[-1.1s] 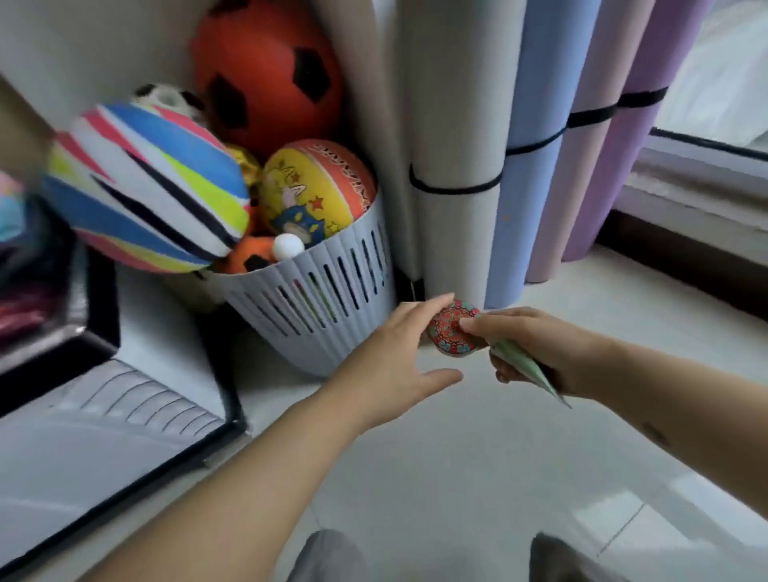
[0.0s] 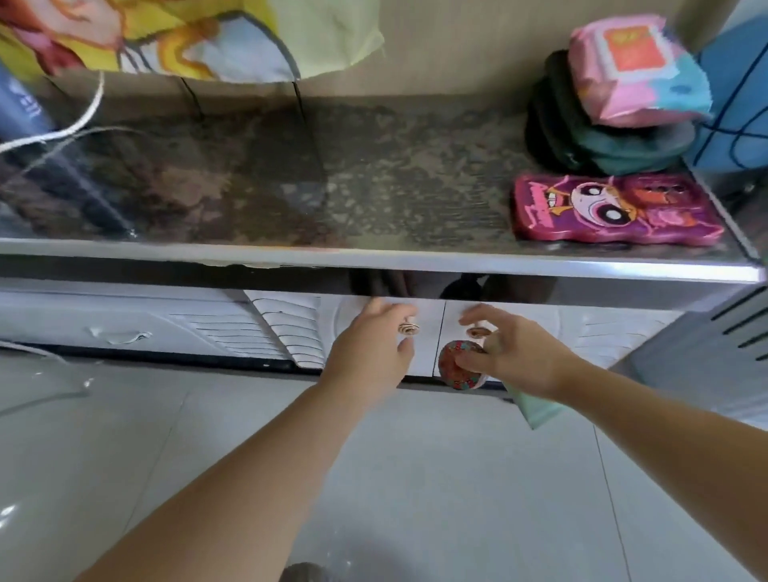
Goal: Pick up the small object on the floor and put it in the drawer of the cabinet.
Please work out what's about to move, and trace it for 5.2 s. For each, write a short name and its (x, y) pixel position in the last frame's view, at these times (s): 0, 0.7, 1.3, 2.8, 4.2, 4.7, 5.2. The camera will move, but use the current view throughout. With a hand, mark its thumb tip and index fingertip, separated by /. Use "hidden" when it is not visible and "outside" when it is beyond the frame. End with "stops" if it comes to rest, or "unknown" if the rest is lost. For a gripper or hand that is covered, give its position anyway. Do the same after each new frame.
round red patterned tin: (461, 365) (438, 445) outside (383, 343) (374, 345) stops
light green tube: (532, 403) (526, 475) outside (417, 430) (355, 340) (348, 341) (363, 338)
white cabinet door: (354, 334) (345, 352) (271, 398) (227, 378) stops
small white plastic tray: hidden hidden (268, 404) (368, 346) (368, 347) (367, 341) (363, 327)
left hand: (406, 334)/(418, 305) (390, 381)/(394, 395) (225, 482)/(215, 406) (392, 352)/(377, 320) (337, 332)/(344, 325) (340, 339)/(338, 313) (356, 366)/(352, 336)
right hand: (454, 357)/(456, 324) (428, 436)/(418, 357) outside/(232, 473) (391, 372)/(396, 368) (399, 371)/(394, 361) (407, 375)/(388, 363) (389, 370)/(381, 351)

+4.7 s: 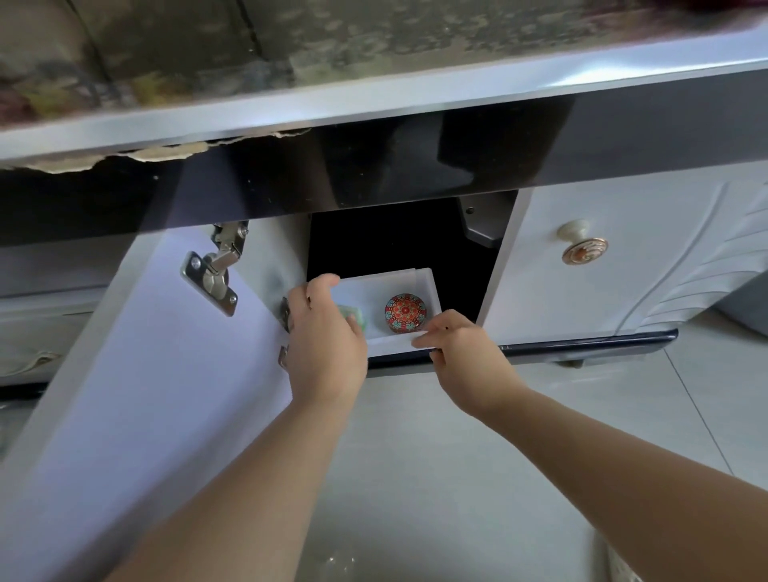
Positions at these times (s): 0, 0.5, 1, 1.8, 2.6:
light green tube: (352, 317) (371, 311) (371, 311) (371, 311) hidden
white cabinet door: (150, 390) (150, 390) (150, 390) (256, 423) (360, 299)
small white plastic tray: (378, 312) (369, 295) (358, 311) (358, 311) hidden
left hand: (340, 314)/(331, 277) (369, 350)/(356, 309) (376, 414)/(386, 356) outside (472, 352)/(480, 226)
right hand: (441, 350)/(411, 340) (416, 348)/(399, 325) (449, 402)/(428, 370) outside (515, 262)/(475, 261)

